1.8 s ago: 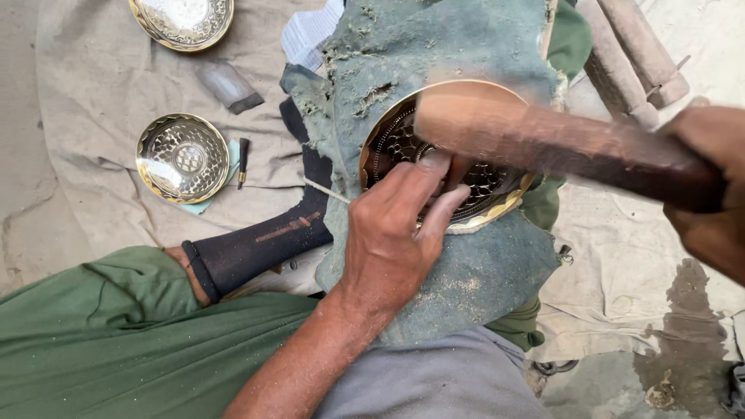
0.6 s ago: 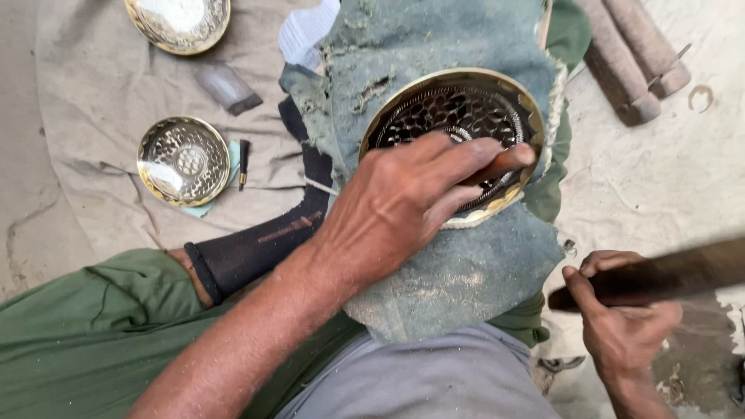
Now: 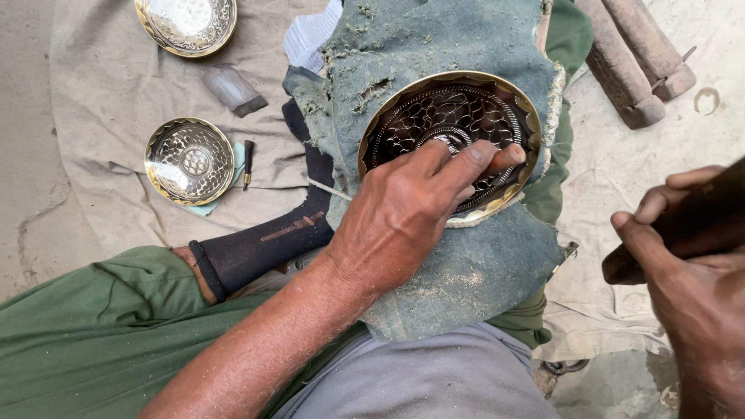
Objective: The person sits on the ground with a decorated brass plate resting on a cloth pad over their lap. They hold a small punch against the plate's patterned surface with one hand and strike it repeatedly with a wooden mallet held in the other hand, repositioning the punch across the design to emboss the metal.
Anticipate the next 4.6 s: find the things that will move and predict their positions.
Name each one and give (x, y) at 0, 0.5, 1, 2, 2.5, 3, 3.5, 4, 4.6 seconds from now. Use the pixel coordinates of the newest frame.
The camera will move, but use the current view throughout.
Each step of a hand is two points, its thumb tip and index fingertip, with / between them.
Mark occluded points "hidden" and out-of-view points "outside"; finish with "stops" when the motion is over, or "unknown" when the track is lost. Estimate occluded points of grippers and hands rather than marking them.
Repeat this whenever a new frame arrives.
wooden mallet stick: (693, 221) (690, 81) (675, 50) (713, 156) (687, 229) (670, 131) (713, 160) (684, 278) (592, 247)
small brown punch: (498, 164) (446, 161) (410, 171) (491, 175) (505, 184) (468, 162) (491, 178) (501, 186) (449, 169)
left hand: (465, 186)/(504, 143) (446, 185)/(435, 144) (437, 185)/(413, 179) (468, 204)/(485, 157) (468, 182)/(512, 165) (456, 194)/(456, 147) (458, 200)/(477, 164) (459, 187)/(506, 173) (456, 200)/(452, 154)
right hand: (620, 220)/(652, 190) (646, 160)/(637, 122) (649, 148)/(644, 115) (629, 258)/(653, 226) (591, 290)/(609, 269) (630, 240)/(648, 219) (619, 264)/(635, 248) (584, 290)/(604, 273) (565, 273)/(570, 240)

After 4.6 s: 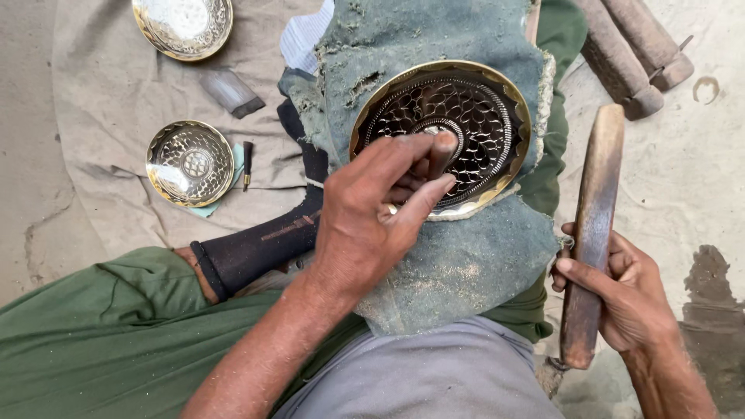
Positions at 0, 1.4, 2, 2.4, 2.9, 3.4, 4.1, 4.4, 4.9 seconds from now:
wooden mallet stick: (592, 236) (607, 273) (615, 251) (717, 131) (483, 120) (520, 94) (627, 180) (637, 233) (679, 181)
small brown punch: (440, 157) (520, 211) (524, 169) (411, 158) (399, 167) (427, 150) (506, 160) (519, 185) (439, 152)
left hand: (448, 189)/(443, 143) (532, 221)/(503, 208) (511, 182)/(529, 167) (438, 173)/(415, 157) (439, 176)/(410, 177) (451, 172)/(427, 143) (483, 184)/(505, 150) (492, 185)/(525, 174) (455, 182)/(447, 125)
right hand: (566, 263)/(570, 230) (543, 286)/(565, 284) (547, 290)/(563, 281) (620, 229)/(647, 179) (610, 129)/(558, 33) (620, 116)/(578, 60) (668, 216)/(680, 228) (602, 253)/(636, 239) (597, 246)/(626, 218)

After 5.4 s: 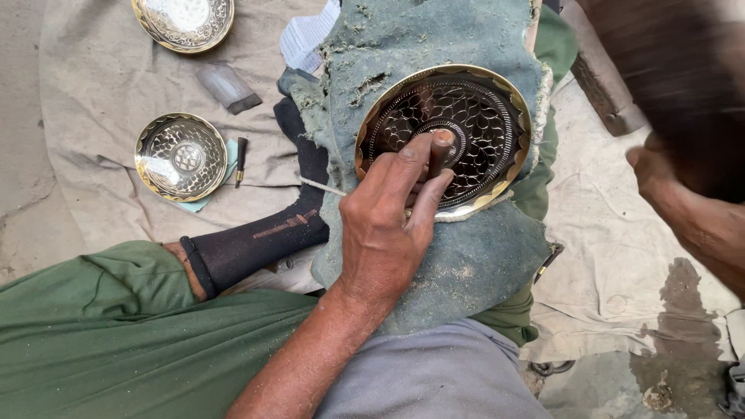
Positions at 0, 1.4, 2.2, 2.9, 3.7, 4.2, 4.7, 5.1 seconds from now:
wooden mallet stick: (681, 81) (720, 73) (623, 227) (604, 153) (614, 258) (506, 295) stops
small brown punch: (439, 155) (443, 164) (512, 173) (469, 149) (499, 187) (437, 252) (443, 235) (441, 233)
left hand: (446, 177)/(435, 134) (456, 185)/(447, 150) (478, 188)/(511, 152) (468, 177)/(459, 131) (481, 202)/(502, 174) (406, 260)/(425, 233) (417, 253)/(429, 219) (408, 255)/(426, 219)
right hand: (625, 162)/(623, 118) (639, 176)/(662, 139) (618, 282)/(642, 256) (651, 216)/(642, 168) (538, 278)/(586, 249) (535, 261)/(541, 251) (512, 140)/(527, 125) (485, 178)/(518, 136)

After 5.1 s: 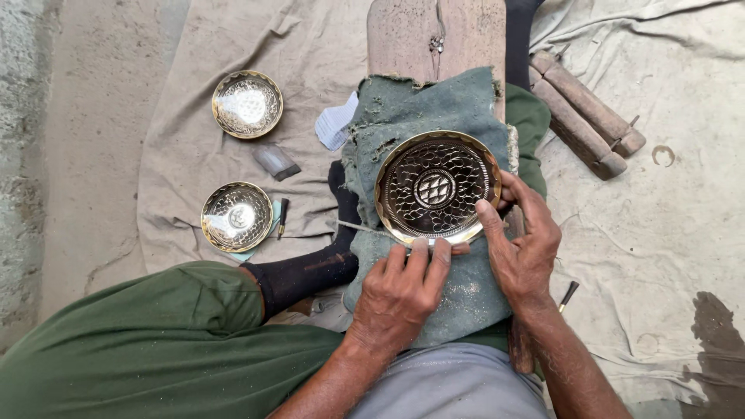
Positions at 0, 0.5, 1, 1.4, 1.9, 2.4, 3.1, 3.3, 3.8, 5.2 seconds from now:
wooden mallet stick: (519, 326) (519, 326) (519, 326) (519, 326) (519, 326) (519, 326) (524, 279) (532, 265) (638, 151) (571, 220)
small brown punch: (452, 249) (467, 249) (473, 242) (473, 242) (474, 245) (464, 237) (416, 217) (399, 165) (428, 138) (410, 164)
left hand: (427, 270)/(438, 238) (465, 257)/(446, 245) (453, 260)/(454, 233) (454, 260)/(454, 235) (452, 268)/(456, 235) (441, 270)/(452, 228) (431, 229)/(423, 208) (424, 187)/(411, 160) (443, 148)/(426, 115) (426, 183)/(412, 144)
right hand: (481, 205)/(501, 173) (509, 198)/(514, 171) (515, 197)/(517, 171) (520, 198)/(518, 174) (519, 197)/(519, 174) (498, 200)/(509, 168) (513, 304)/(529, 248) (515, 310)/(541, 253) (591, 249)/(614, 213) (531, 276)/(544, 256)

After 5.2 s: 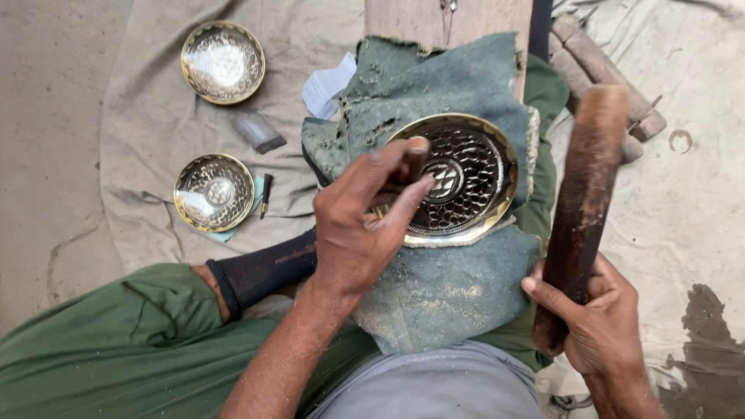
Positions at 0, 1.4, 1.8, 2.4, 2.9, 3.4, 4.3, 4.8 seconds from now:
wooden mallet stick: (581, 218) (593, 102) (529, 143) (571, 219) (575, 266) (655, 207) (494, 145) (491, 180)
small brown punch: (413, 161) (440, 178) (441, 173) (486, 199) (498, 220) (482, 184) (408, 189) (396, 202)
left hand: (430, 183)/(418, 137) (447, 195)/(437, 161) (446, 194)/(435, 159) (459, 210)/(489, 180) (463, 209)/(502, 209) (453, 204)/(475, 165) (425, 201)/(405, 184) (424, 202)/(399, 202)
right hand: (536, 281)/(551, 259) (631, 189)/(627, 142) (623, 191)/(607, 143) (599, 258)/(612, 252) (555, 283)/(567, 276) (588, 258)/(605, 251) (622, 184)/(596, 130) (619, 177)/(585, 131)

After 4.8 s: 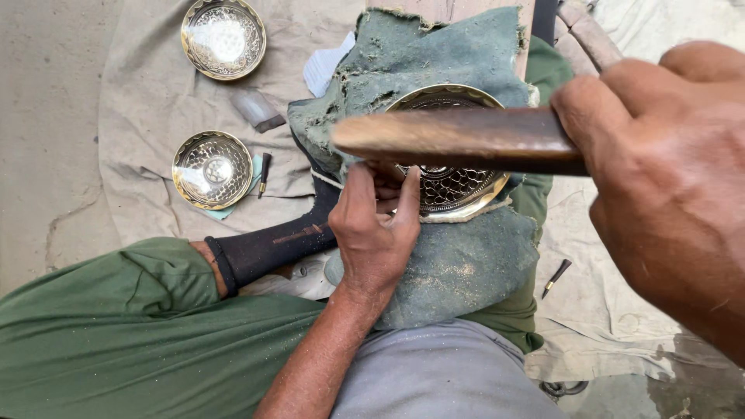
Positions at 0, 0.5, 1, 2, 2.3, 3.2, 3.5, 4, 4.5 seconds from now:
wooden mallet stick: (477, 139) (439, 139) (423, 98) (573, 163) (565, 206) (635, 173) (653, 107) (606, 81) (479, 80)
small brown punch: (388, 172) (388, 177) (395, 165) (474, 157) (484, 176) (438, 147) (434, 145) (422, 152) (394, 170)
left hand: (415, 172)/(390, 172) (418, 179)/(390, 172) (422, 175)/(395, 167) (453, 188)/(460, 149) (460, 199)/(478, 169) (436, 176)/(434, 127) (437, 174)/(430, 128) (431, 175)/(418, 136) (419, 179)/(393, 160)
right hand: (607, 140)/(574, 92) (582, 161)/(540, 83) (572, 122)/(543, 75) (598, 209)/(604, 195) (581, 237)/(591, 239) (578, 236)/(593, 230) (589, 181)/(607, 161) (604, 136)/(600, 99) (586, 126)/(571, 80)

